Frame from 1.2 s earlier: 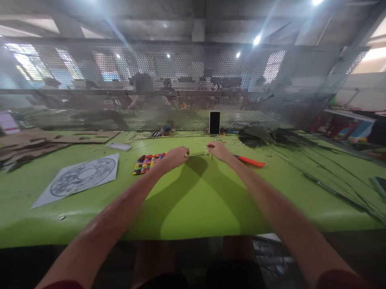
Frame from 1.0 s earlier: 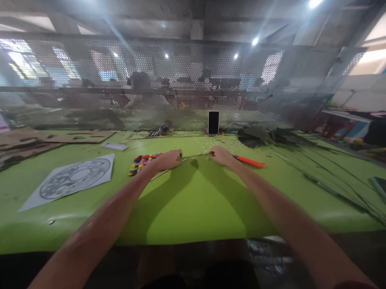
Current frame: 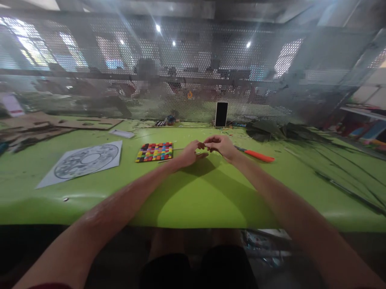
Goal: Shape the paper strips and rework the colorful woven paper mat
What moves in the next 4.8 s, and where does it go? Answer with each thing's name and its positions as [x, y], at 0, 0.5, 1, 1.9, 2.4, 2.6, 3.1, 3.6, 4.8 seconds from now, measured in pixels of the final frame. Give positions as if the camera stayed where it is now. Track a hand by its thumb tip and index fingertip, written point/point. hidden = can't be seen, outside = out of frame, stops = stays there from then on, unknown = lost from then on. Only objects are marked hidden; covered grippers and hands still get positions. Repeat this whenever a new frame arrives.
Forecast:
left hand: [207, 154]/[205, 149] [203, 155]/[204, 155] [206, 150]/[206, 147] [201, 146]/[201, 148] [200, 144]/[199, 147] [201, 144]/[201, 146] [202, 144]/[201, 147] [202, 145]/[202, 147] [198, 147]/[197, 150]
right hand: [205, 146]/[204, 144] [222, 148]/[216, 147] [212, 143]/[210, 143] [208, 145]/[205, 146] [209, 146]/[206, 146] [205, 143]/[204, 148] [205, 148]/[206, 147] [205, 148]/[205, 147] [205, 151]/[205, 150]

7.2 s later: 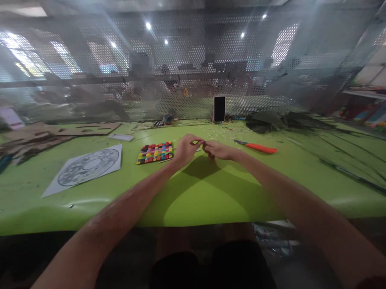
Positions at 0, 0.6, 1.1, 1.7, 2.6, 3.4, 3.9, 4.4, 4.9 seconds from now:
thin green paper strip: [203, 142] [206, 142] [208, 146] [206, 144] [204, 144] [204, 144] [210, 136] [201, 149] [205, 146]
left hand: [203, 141]/[204, 141] [203, 141]/[206, 142] [206, 150]/[207, 153] [205, 148]/[207, 149] [210, 151]/[206, 153] [208, 147]/[205, 150] [209, 149]/[206, 151] stops
right hand: [204, 148]/[205, 152] [209, 149]/[211, 152] [211, 149]/[216, 152] [208, 144]/[213, 148] [204, 141]/[207, 146] [204, 143]/[207, 145] [216, 124]/[219, 127] [207, 156]/[204, 155] [203, 144]/[206, 148]

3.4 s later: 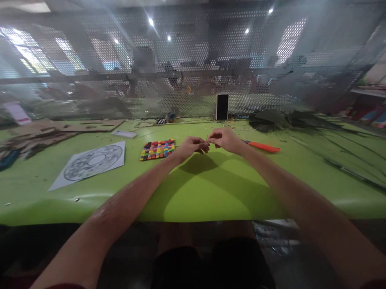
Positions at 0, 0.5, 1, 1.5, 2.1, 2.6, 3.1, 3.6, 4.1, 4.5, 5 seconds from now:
thin green paper strip: [207, 142] [212, 134] [204, 147] [207, 144] [208, 142] [209, 141] [206, 140] [205, 139] [211, 136] [212, 138] hidden
left hand: [211, 144]/[207, 148] [211, 147]/[208, 149] [212, 149]/[207, 150] [212, 149]/[208, 150] [211, 145]/[209, 146] [210, 141]/[209, 142] [210, 144]/[208, 142] [206, 142]/[207, 136] [205, 141]/[208, 136] [205, 144]/[208, 139] [203, 144]/[207, 139]
right hand: [207, 141]/[209, 143] [220, 122]/[222, 124] [209, 154]/[207, 153] [206, 142]/[209, 146] [204, 140]/[209, 144] [206, 141]/[207, 143] [204, 141]/[206, 139] [206, 139]/[208, 140] [212, 133]/[215, 135] [213, 128]/[218, 129] [214, 181]/[211, 180]

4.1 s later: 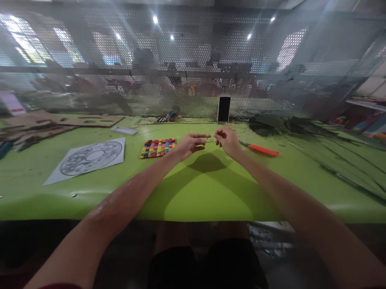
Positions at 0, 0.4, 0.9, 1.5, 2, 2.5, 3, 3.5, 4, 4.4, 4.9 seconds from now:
thin green paper strip: [212, 137] [214, 139] hidden hidden hidden [206, 142] stops
right hand: [213, 134]/[216, 136] [215, 129]/[220, 131] [215, 182]/[212, 180] [214, 198]/[212, 198] [214, 213]/[205, 213] [211, 142]/[210, 140] [209, 141]/[210, 142] [211, 143]/[212, 141] [212, 141]/[213, 139] [212, 139]/[210, 138] [215, 137]/[213, 138]

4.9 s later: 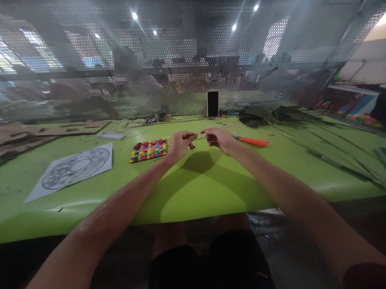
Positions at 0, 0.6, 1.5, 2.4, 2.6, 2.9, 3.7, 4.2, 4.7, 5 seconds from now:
left hand: [198, 136]/[198, 137] [198, 136]/[196, 137] [198, 132]/[195, 138] [201, 135]/[195, 144] stops
right hand: [205, 133]/[203, 134] [201, 138]/[201, 139] [200, 140]/[200, 142] [199, 139]/[200, 138] [200, 140]/[199, 137] [199, 142]/[198, 138] [198, 139]/[199, 142] stops

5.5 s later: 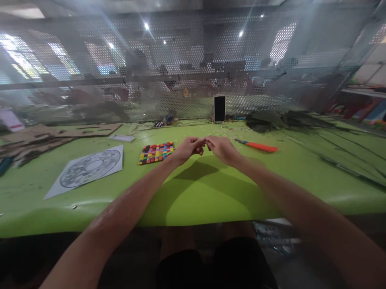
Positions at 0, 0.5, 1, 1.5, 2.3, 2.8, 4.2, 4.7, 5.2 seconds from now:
left hand: [206, 138]/[201, 148] [207, 137]/[200, 147] [205, 138]/[200, 148] [200, 138]/[193, 148] [200, 143]/[197, 150] [201, 145]/[196, 151] [207, 143]/[206, 141] [211, 146]/[209, 142] [212, 145]/[209, 143]
right hand: [206, 142]/[204, 147] [205, 143]/[203, 147] [204, 143]/[202, 146] [200, 146]/[200, 146] [199, 149]/[200, 149] [199, 151]/[200, 149] [205, 144]/[210, 144] [207, 142]/[211, 142] [208, 141]/[210, 142]

